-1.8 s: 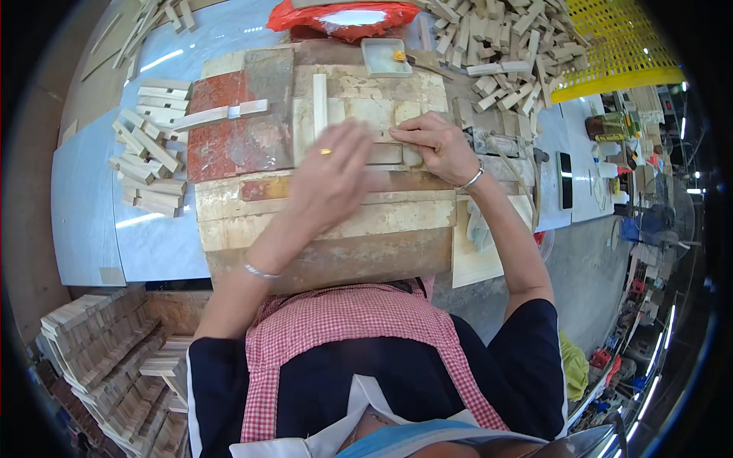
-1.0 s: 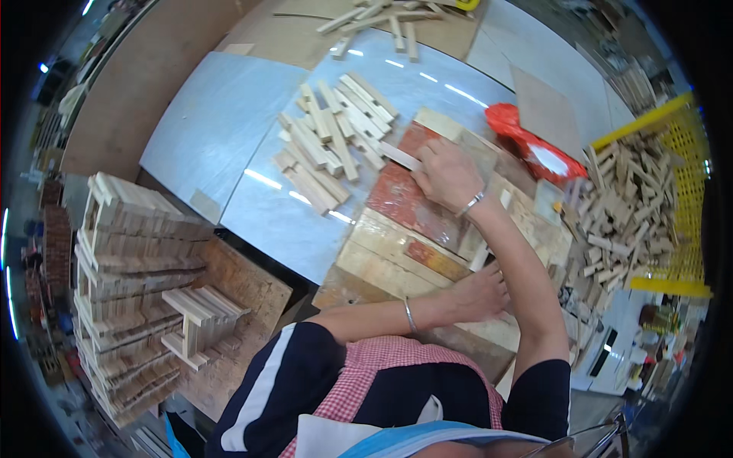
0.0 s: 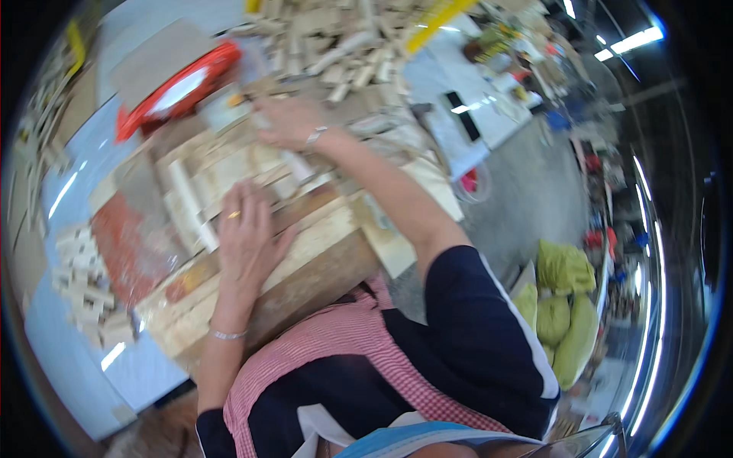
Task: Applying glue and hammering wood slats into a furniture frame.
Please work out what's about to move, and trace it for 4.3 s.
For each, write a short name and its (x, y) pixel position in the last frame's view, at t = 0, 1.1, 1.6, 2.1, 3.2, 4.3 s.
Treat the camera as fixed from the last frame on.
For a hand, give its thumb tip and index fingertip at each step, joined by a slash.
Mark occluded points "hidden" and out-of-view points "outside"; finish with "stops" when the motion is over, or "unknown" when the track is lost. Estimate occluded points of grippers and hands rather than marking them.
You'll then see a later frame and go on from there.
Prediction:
H-shaped wooden frame: hidden (249, 188) (248, 188) (242, 188) (245, 189) (151, 240)
notched wooden slat: (286, 151) (289, 149) (283, 151) (276, 154) (276, 154) (178, 212)
white cloth rag: (376, 214) (376, 214) (376, 214) (378, 209) (339, 146) (243, 184)
left hand: (296, 225)/(267, 188) (308, 222)/(301, 175) (306, 225)/(295, 179) (290, 226)/(260, 185) (277, 214)/(261, 193) (157, 245)/(150, 225)
right hand: (265, 133)/(263, 106) (270, 130)/(267, 107) (278, 132)/(273, 109) (380, 206)/(374, 187) (331, 143)/(330, 128) (240, 188)/(237, 176)

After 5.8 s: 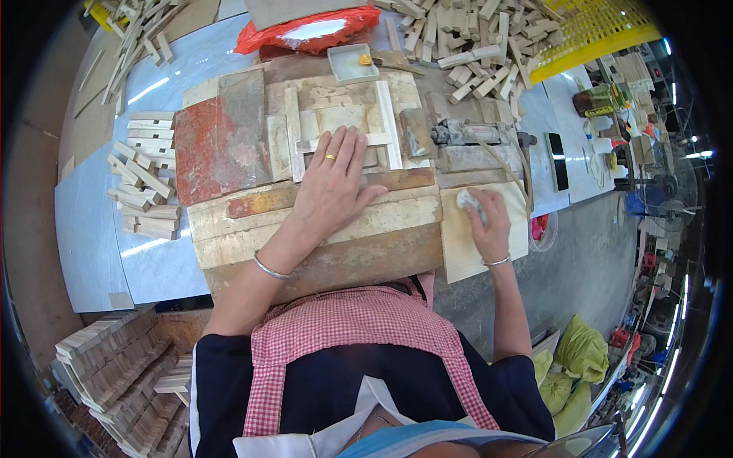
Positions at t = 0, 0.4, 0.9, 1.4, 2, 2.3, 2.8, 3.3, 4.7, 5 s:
H-shaped wooden frame: (341, 142) (343, 141) (346, 141) (344, 142) (345, 142) (341, 143) (342, 142) (338, 141) (350, 135) (343, 118)
white cloth rag: (470, 203) (395, 134) (300, 135) (502, 180) (494, 206) stops
claw hammer: (527, 156) (527, 156) (527, 156) (527, 156) (529, 157) (529, 157) (477, 135) (414, 150) (528, 167) (514, 150)
left hand: (378, 184)/(361, 136) (379, 197)/(359, 138) (381, 193)/(374, 157) (385, 194)/(365, 139) (383, 196)/(362, 141) (379, 194)/(358, 139) (378, 194)/(359, 140) (378, 193)/(357, 139) (337, 150)/(335, 128) (326, 124)/(323, 120)
right hand: (468, 206)/(472, 189) (393, 142)/(389, 128) (307, 152)/(300, 145) (496, 176)/(501, 165) (532, 184)/(537, 176) (530, 177)/(539, 180) (477, 182)/(484, 156) (434, 187)/(440, 158) (522, 188)/(529, 176) (512, 169)/(517, 160)

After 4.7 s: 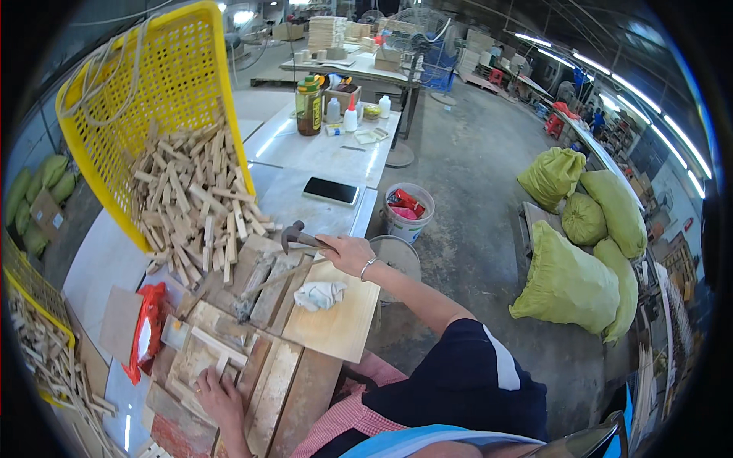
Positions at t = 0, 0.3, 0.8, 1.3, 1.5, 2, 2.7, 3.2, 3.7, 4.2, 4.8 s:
H-shaped wooden frame: (215, 369) (205, 364) (171, 394) hidden hidden hidden outside outside outside stops
notched wooden slat: (218, 346) (211, 343) (165, 375) hidden hidden hidden outside outside outside outside outside
left hand: (225, 378)/(212, 370) (207, 372)/(204, 371) (178, 400)/(173, 397) (208, 453)/(180, 444) (205, 439)/(195, 445) (195, 436)/(181, 429) outside outside outside outside outside
right hand: (321, 251)/(316, 237) (313, 243)/(310, 232) (315, 241)/(313, 236) (266, 307)/(268, 305) (269, 340)/(272, 337) (257, 372)/(264, 367) (241, 444)/(236, 442) (242, 451)/(237, 450) outside outside outside

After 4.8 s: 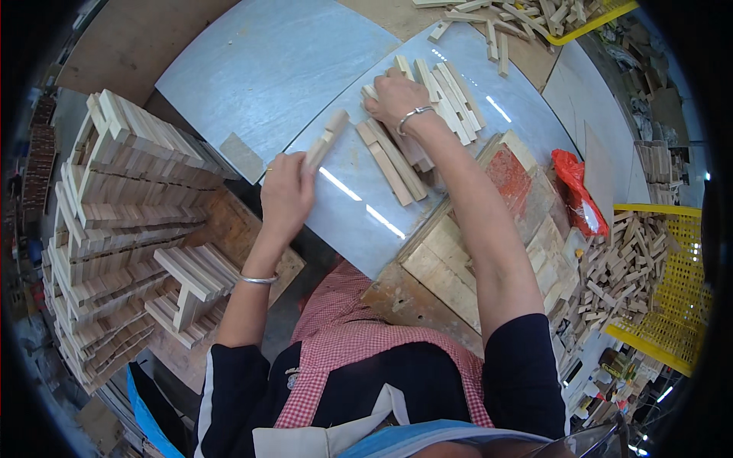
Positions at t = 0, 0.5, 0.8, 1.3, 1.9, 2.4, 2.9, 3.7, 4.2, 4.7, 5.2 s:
notched wooden slat: (324, 143) (288, 147) (320, 133) (502, 230) (495, 224) stops
notched wooden slat: (405, 135) (507, 150) (522, 190) (506, 200) (502, 215) stops
notched wooden slat: (384, 164) (384, 164) (384, 164) (384, 164) (388, 164) (315, 191) (280, 184) (474, 240) (471, 229) (483, 232) (483, 232)
notched wooden slat: (397, 160) (397, 160) (397, 160) (397, 160) (397, 160) (393, 153) (416, 155) (512, 186) (508, 190) (504, 207) (504, 207)
left hand: (303, 169)/(305, 151) (270, 179)/(264, 168) (298, 168)/(298, 156) (479, 225)/(493, 218) (371, 176)/(388, 159) (311, 193)/(312, 174) (273, 188)/(283, 166) (484, 229)/(473, 245) (481, 220)/(476, 245) (462, 191)/(459, 199) (418, 103)/(389, 103)
right hand: (372, 100)/(380, 89) (550, 155)/(546, 143) (542, 213)/(541, 213) (533, 217)/(532, 214) (453, 146)/(448, 143) (364, 142)/(371, 117) (413, 124)/(411, 97) (531, 221)/(532, 202) (536, 223)/(533, 212) (538, 192)/(529, 184) (429, 107)/(443, 110)

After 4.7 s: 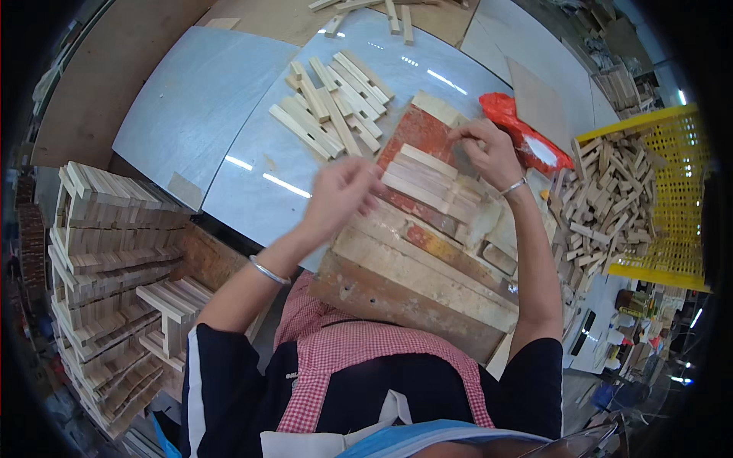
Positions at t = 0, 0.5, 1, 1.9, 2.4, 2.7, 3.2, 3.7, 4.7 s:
notched wooden slat: (309, 92) (309, 93) (251, 114) (441, 162) stops
notched wooden slat: (331, 85) (329, 84) (341, 95) (450, 135) (447, 150) stops
notched wooden slat: (340, 123) (340, 123) (340, 123) (340, 123) (340, 123) (319, 111) (268, 146) (273, 158) (351, 183)
notched wooden slat: hidden hidden hidden (310, 120) (310, 120) (310, 120) (314, 123) (321, 121) (477, 115)
left hand: (370, 164)/(375, 173) (322, 98)/(299, 107) (245, 121)/(265, 114) (404, 207)/(414, 196) (381, 177)/(386, 162) (353, 156)/(342, 142) (271, 183)/(269, 184) (267, 180)/(279, 157) (328, 195)/(333, 173)
right hand: (464, 141)/(452, 136) (334, 98)/(352, 96) (340, 106)/(350, 100) (471, 158)/(469, 146) (471, 149)/(466, 139) (390, 109)/(386, 104) (315, 136)/(324, 126) (321, 122)/(324, 106) (486, 114)/(486, 63)

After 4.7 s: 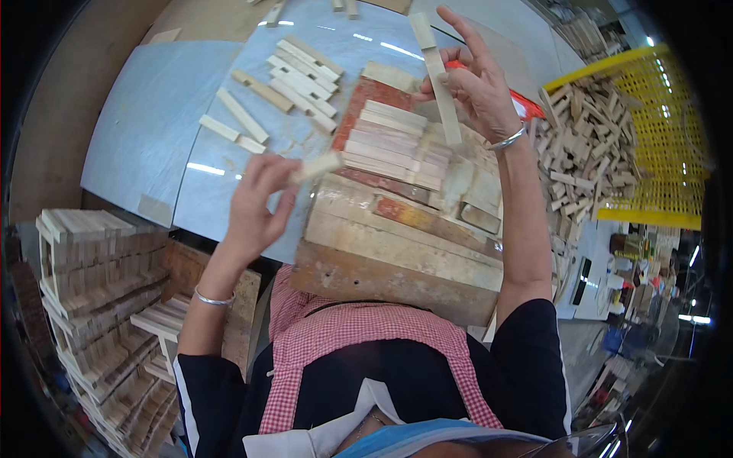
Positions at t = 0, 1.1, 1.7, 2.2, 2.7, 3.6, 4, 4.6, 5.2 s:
notched wooden slat: (314, 168) (433, 100) (407, 94) (412, 106) (412, 106) (412, 106) (412, 106) (402, 103) (401, 104)
notched wooden slat: (436, 78) (412, 118) (412, 118) (412, 118) (412, 118) (412, 118) (412, 118) (402, 114) (397, 113)
notched wooden slat: (233, 134) (233, 134) (233, 134) (233, 134) (227, 146) (391, 214) (395, 194) (381, 194) (381, 194)
notched wooden slat: (242, 114) (242, 114) (242, 114) (242, 114) (238, 108) (409, 86) (409, 96) stops
left hand: (293, 184)/(295, 162) (416, 121)/(394, 112) (363, 96)/(362, 90) (220, 142)/(221, 127) (220, 151)/(220, 138) (371, 227)/(387, 210) (373, 204)/(391, 188) (352, 95)/(347, 70) (350, 85)/(348, 71)
right hand: (444, 75)/(437, 23) (478, 81)/(475, 61) (448, 110)/(444, 101) (449, 99)/(445, 96) (250, 132)/(258, 122) (451, 90)/(446, 90) (429, 97)/(427, 93) (480, 96)/(457, 83) (472, 98)/(458, 82)

